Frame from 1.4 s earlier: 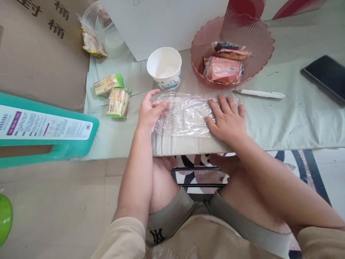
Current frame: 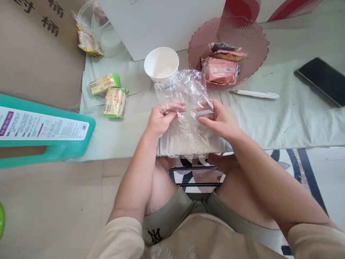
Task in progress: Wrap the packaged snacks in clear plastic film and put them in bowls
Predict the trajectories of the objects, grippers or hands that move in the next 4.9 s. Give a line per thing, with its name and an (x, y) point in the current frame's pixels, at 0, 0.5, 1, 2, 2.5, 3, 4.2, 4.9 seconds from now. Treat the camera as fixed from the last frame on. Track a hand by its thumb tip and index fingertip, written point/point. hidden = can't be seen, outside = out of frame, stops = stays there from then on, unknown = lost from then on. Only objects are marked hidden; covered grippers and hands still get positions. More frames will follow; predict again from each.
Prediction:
clear plastic film: (186, 114) (194, 124) (192, 126) (191, 124) (186, 121) (193, 112) (190, 132) (193, 122)
left hand: (179, 110)/(183, 110) (186, 113)/(185, 108) (182, 104)/(184, 109) (174, 99)/(179, 98) (169, 98)/(182, 99) (187, 115)/(188, 108) (183, 120)/(182, 101) (190, 131)/(190, 128)
right hand: (198, 119)/(199, 109) (204, 111)/(202, 112) (203, 113)/(205, 113) (208, 112)/(217, 117) (200, 118)/(202, 103) (202, 112)/(205, 113) (194, 135)/(195, 130) (195, 128)/(193, 126)

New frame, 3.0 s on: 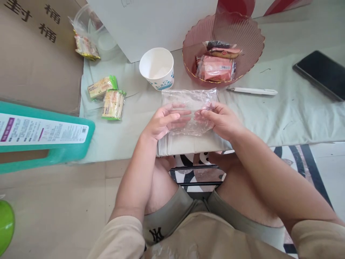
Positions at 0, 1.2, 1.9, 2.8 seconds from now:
clear plastic film: (189, 112) (187, 132) (191, 122) (187, 115)
left hand: (183, 115)/(185, 108) (179, 120)/(178, 101) (188, 131)/(188, 128) (178, 123)/(177, 110)
right hand: (198, 111)/(202, 112) (190, 135)/(192, 130) (193, 128)/(191, 126) (192, 118)/(193, 103)

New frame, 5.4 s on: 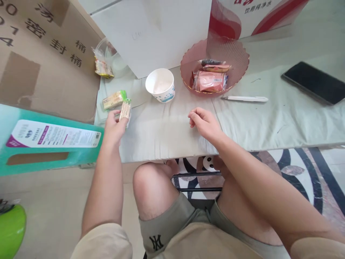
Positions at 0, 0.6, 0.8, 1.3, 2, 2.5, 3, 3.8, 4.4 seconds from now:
clear plastic film: (125, 112) (185, 113) (181, 112) (174, 111) (178, 109) (155, 111) (178, 124) (183, 124) (186, 124)
green-edged cracker packets: (125, 112) (186, 115) (182, 113) (175, 112) (178, 110) (156, 112) (179, 125) (187, 125) (191, 125)
white utility knife: (245, 99) (245, 97) (236, 104) (201, 115) (189, 126) (198, 123) (222, 109) (218, 114) (218, 114)
left hand: (128, 121)/(122, 113) (187, 120)/(188, 110) (185, 117)/(185, 106) (173, 111)/(173, 104) (182, 115)/(176, 103) (161, 112)/(154, 100) (177, 128)/(171, 116) (158, 121)/(158, 123) (166, 114)/(166, 117)
right hand: (190, 114)/(190, 119) (232, 103)/(233, 90) (237, 107)/(233, 103) (200, 116)/(198, 123) (187, 125)/(190, 138) (198, 126)/(199, 132) (225, 114)/(223, 105) (215, 118)/(208, 120) (210, 122)/(207, 118)

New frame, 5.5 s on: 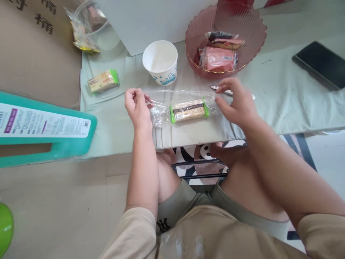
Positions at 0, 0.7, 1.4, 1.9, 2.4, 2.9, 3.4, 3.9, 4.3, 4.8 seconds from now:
clear plastic film: (183, 107) (187, 107) (187, 115) (185, 117) (186, 121) (190, 126) (186, 121) (196, 117) (186, 118) (188, 115)
green-edged cracker packets: (189, 111) (189, 111) (189, 111) (189, 111) (189, 111) (186, 115) (185, 114) (194, 96) (199, 91) (246, 70)
left hand: (138, 84)/(141, 94) (164, 107)/(164, 106) (166, 137)/(158, 137) (161, 139)/(161, 142) (165, 150)/(159, 159) (166, 106)/(170, 103) (155, 115)/(164, 97) (161, 101)/(173, 95) (173, 99)/(176, 92) (179, 98)/(181, 97)
right hand: (215, 100)/(212, 91) (213, 105)/(205, 95) (214, 133)/(212, 133) (212, 140)/(215, 143) (211, 133)/(225, 141) (192, 121)/(184, 106) (190, 120)/(185, 105) (197, 107)/(199, 90) (202, 99)/(207, 83) (239, 87)/(261, 67)

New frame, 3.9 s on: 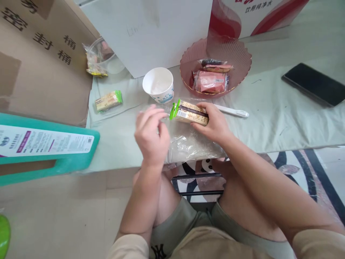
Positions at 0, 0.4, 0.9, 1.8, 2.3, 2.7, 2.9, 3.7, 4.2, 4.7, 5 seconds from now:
clear plastic film: (193, 133) (184, 134) (185, 130) (186, 130) (184, 131) (190, 131) (189, 132) (194, 128) (191, 124) (187, 131) (187, 137)
green-edged cracker packets: (191, 114) (196, 108) (236, 93) (218, 55) stops
left hand: (158, 121)/(169, 115) (170, 117)/(173, 111) (176, 116)/(179, 114) (181, 116)/(184, 116) (173, 114)/(180, 115) (152, 108)/(158, 103) (153, 131)/(160, 129) (160, 146)/(166, 144) (156, 136)/(161, 140) (143, 119)/(151, 135) (150, 120)/(151, 136)
right hand: (193, 124)/(195, 108) (199, 116)/(203, 101) (230, 108)/(249, 91) (225, 64)/(222, 59) (201, 146)/(194, 138) (214, 155)/(211, 154) (215, 152)/(213, 153) (238, 138)/(241, 135) (216, 143)/(216, 135) (225, 133)/(219, 127) (222, 127)/(221, 131)

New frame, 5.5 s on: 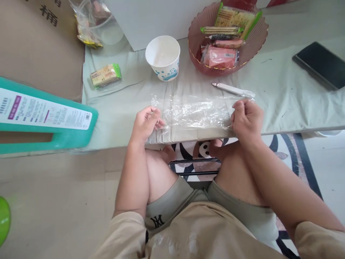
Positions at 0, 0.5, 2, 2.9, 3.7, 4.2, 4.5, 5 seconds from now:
clear plastic film: (197, 115) (193, 116) (195, 118) (190, 115) (190, 116) (191, 117) (190, 122) (203, 109)
left hand: (164, 107)/(159, 117) (156, 105)/(156, 116) (159, 116)/(159, 112) (170, 110)/(163, 94) (167, 110)/(164, 91) (172, 112)/(161, 86) (175, 118)/(169, 90) (181, 86)/(184, 85)
right hand: (234, 100)/(232, 111) (234, 101)/(229, 114) (239, 107)/(240, 96) (199, 110)/(201, 92) (198, 109)/(200, 93) (196, 111)/(193, 91) (188, 122)/(178, 107) (199, 80)/(206, 83)

